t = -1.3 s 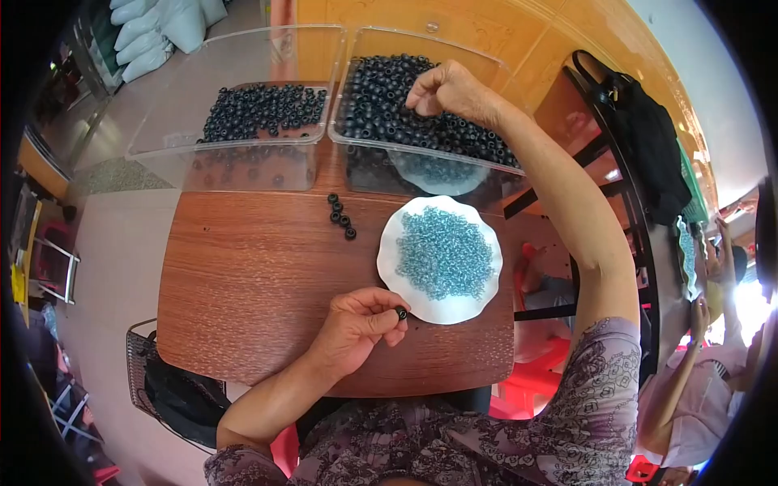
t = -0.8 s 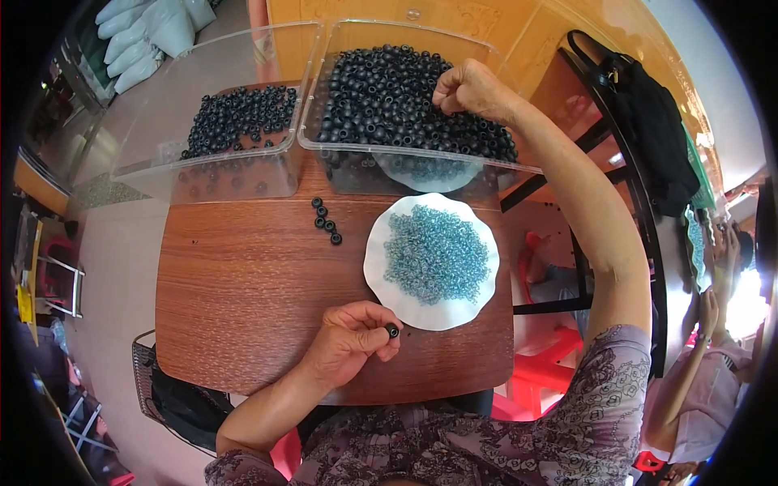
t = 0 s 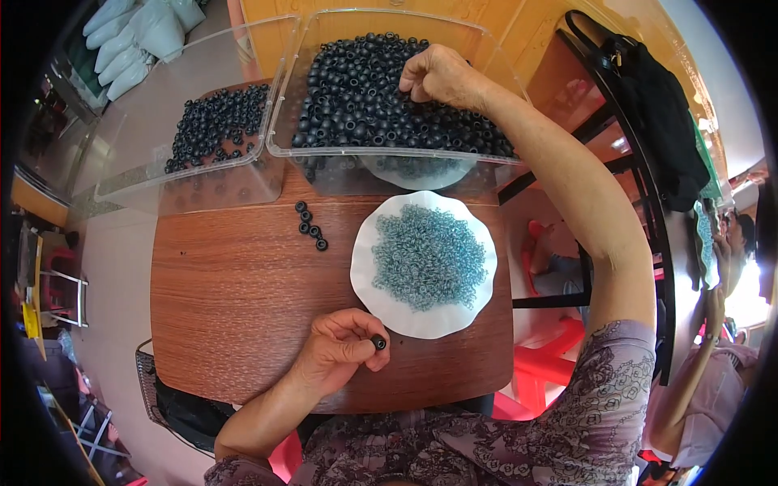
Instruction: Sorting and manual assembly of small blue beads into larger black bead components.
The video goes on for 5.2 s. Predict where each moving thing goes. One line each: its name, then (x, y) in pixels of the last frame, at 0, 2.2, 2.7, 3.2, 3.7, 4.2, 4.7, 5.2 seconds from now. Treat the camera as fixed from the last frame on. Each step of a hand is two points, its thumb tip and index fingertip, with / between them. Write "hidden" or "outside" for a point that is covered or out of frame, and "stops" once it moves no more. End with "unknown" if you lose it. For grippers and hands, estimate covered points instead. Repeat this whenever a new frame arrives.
large black bead: (378, 343) (377, 340) (370, 333) (376, 351) (354, 372) (330, 394) (351, 396) (359, 398)
small black plug piece: hidden hidden (411, 146) (417, 340) (399, 370) (363, 397) (370, 395) (368, 401)
left hand: (368, 346)/(379, 335) (365, 341)/(378, 333) (361, 335)/(370, 325) (367, 354)/(380, 347) (357, 382)/(371, 372) (315, 396)/(331, 385) (337, 398)/(349, 386) (348, 404)/(355, 382)
right hand: (420, 88)/(405, 88) (388, 122)/(387, 121) (422, 154)/(420, 138) (423, 354)/(420, 325) (403, 378)/(399, 358) (371, 408)/(367, 388) (375, 401)/(373, 389) (375, 403)/(372, 399)

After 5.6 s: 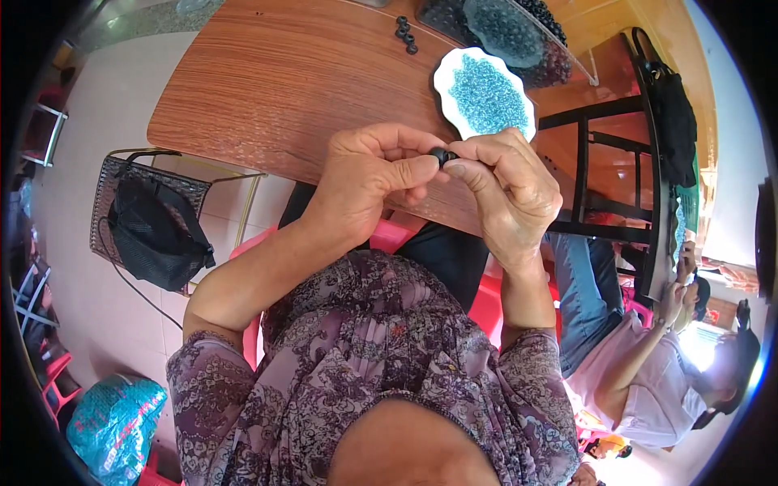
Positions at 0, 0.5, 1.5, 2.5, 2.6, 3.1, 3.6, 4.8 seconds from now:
large black bead: (412, 49) (412, 49) (412, 49) hidden hidden hidden (428, 79) (440, 116)
left hand: (434, 161)/(437, 144) (425, 156)/(432, 151) (415, 145)/(422, 144) outside outside (387, 61)/(394, 43) (431, 86)/(434, 75) (425, 108)/(435, 117)
right hand: (453, 163)/(462, 152) (450, 163)/(456, 147) (431, 154)/(435, 138) (410, 54)/(406, 52) (409, 52)/(404, 49) (416, 54)/(422, 47) (442, 84)/(438, 82) (449, 125)/(451, 107)

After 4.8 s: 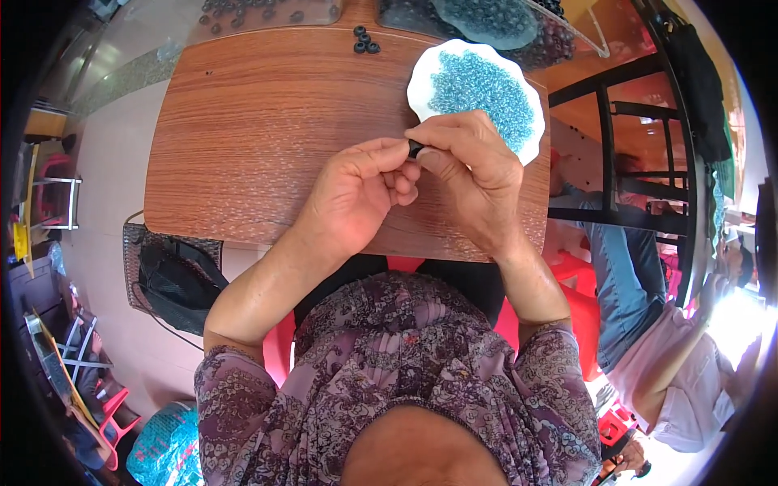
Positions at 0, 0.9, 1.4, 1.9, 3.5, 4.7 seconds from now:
large black bead: (415, 148) (439, 186) (427, 167) (417, 159) (414, 153) (425, 165)
left hand: (395, 143)/(410, 149) (429, 190)/(440, 183) (420, 170)/(427, 161) (410, 156)/(417, 153) (404, 150)/(414, 149) (418, 163)/(429, 154)
right hand: (428, 155)/(422, 138) (452, 189)/(444, 175) (480, 134)/(468, 120) (462, 127)/(457, 114) (475, 157)/(473, 147) (444, 176)/(452, 162)

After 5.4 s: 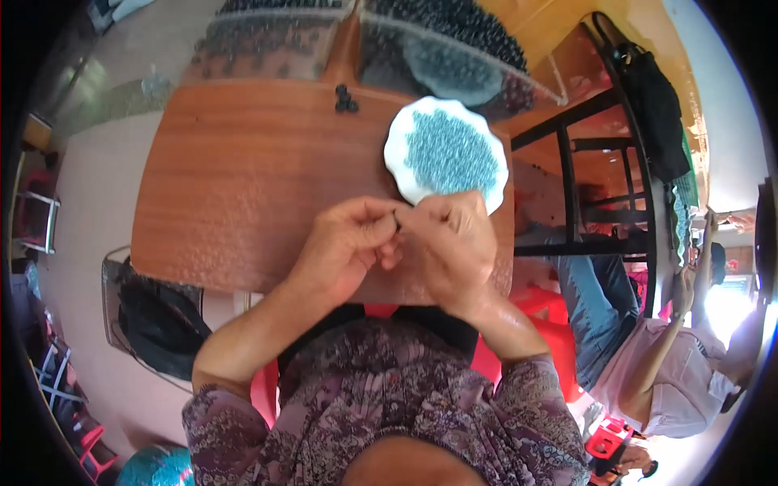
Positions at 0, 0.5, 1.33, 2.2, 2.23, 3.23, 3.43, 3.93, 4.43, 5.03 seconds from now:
large black bead: (396, 222) (387, 210) (389, 220) (384, 231) (384, 230) (382, 236) (382, 235) stops
left hand: (391, 217)/(406, 212) (381, 207)/(390, 207) (383, 219)/(390, 219) (380, 227)/(385, 229) (379, 227)/(385, 229) (377, 230)/(384, 232) (377, 229)/(384, 230) (379, 226)/(386, 228) stops
right hand: (417, 229)/(409, 213) (421, 199)/(423, 176) (429, 2)/outside (486, 32)/(478, 28) (486, 30)/(478, 26) (519, 82)/(502, 74) (541, 82)/(521, 69) (494, 33)/(482, 26) (473, 35)/(463, 33) (444, 48)/(442, 45)

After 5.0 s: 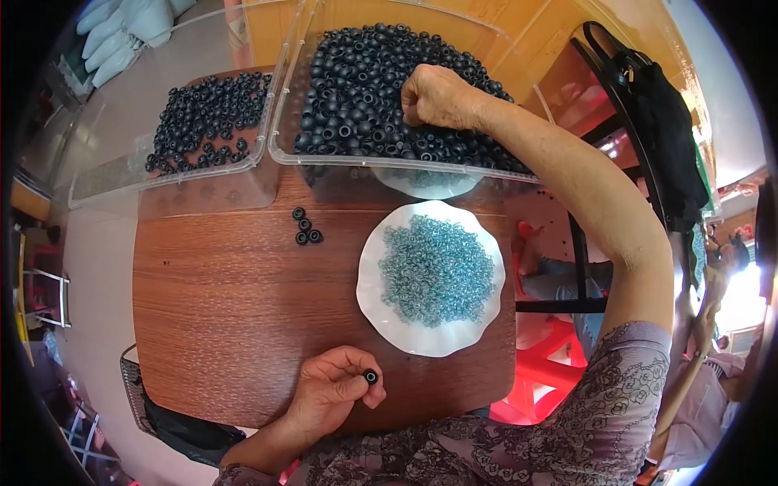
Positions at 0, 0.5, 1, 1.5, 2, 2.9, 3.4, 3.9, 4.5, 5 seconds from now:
large black bead: (371, 377) (373, 374) (369, 366) (366, 361) (365, 357) (407, 392) (431, 398) (447, 393) (443, 391) (431, 377)
small black plug piece: hidden hidden (448, 101) (443, 251) (424, 356) (424, 402) (441, 400) (456, 393) (449, 387) (435, 370)
left hand: (364, 375)/(372, 371) (364, 376)/(374, 369) (359, 368)/(369, 360) (356, 364)/(369, 352) (357, 358)/(369, 352) (397, 399)/(408, 380) (431, 406)/(433, 390) (440, 400)/(446, 383) (438, 396)/(443, 383) (425, 381)/(431, 370)
right hand: (413, 118)/(411, 114) (422, 101)/(417, 103) (459, 99)/(449, 96) (464, 248)/(443, 229) (431, 365)/(419, 344) (430, 404)/(431, 401) (446, 403)/(445, 398) (464, 394)/(461, 387) (442, 388)/(449, 386) (423, 370)/(436, 375)

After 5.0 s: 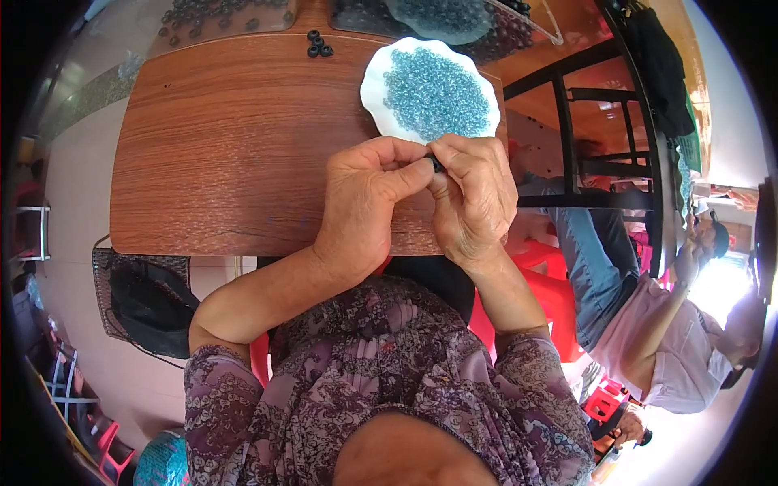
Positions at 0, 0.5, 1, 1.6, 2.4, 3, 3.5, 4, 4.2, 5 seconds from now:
large black bead: (434, 163) (418, 139) hidden hidden hidden hidden hidden hidden hidden hidden
small black plug piece: (439, 149) (424, 131) hidden hidden hidden hidden hidden hidden hidden hidden
large black bead: (326, 51) (326, 51) (326, 51) (326, 51) (346, 102) (350, 126) (363, 160) (372, 161) (373, 162) (385, 168)
small black plug piece: hidden hidden hidden hidden hidden (395, 141) (351, 190) (354, 188) (354, 190) hidden
left hand: (428, 162)/(434, 157) (411, 139)/(420, 132) (387, 146)/(395, 144) unknown
right hand: (423, 164)/(441, 148) (424, 146)/(444, 112) (398, 158)/(398, 130) (345, 59)/(341, 44) (358, 108)/(352, 85) (395, 158)/(405, 137) (398, 189)/(395, 178) (428, 136)/(416, 128) (429, 135)/(415, 127) (403, 176)/(404, 162)

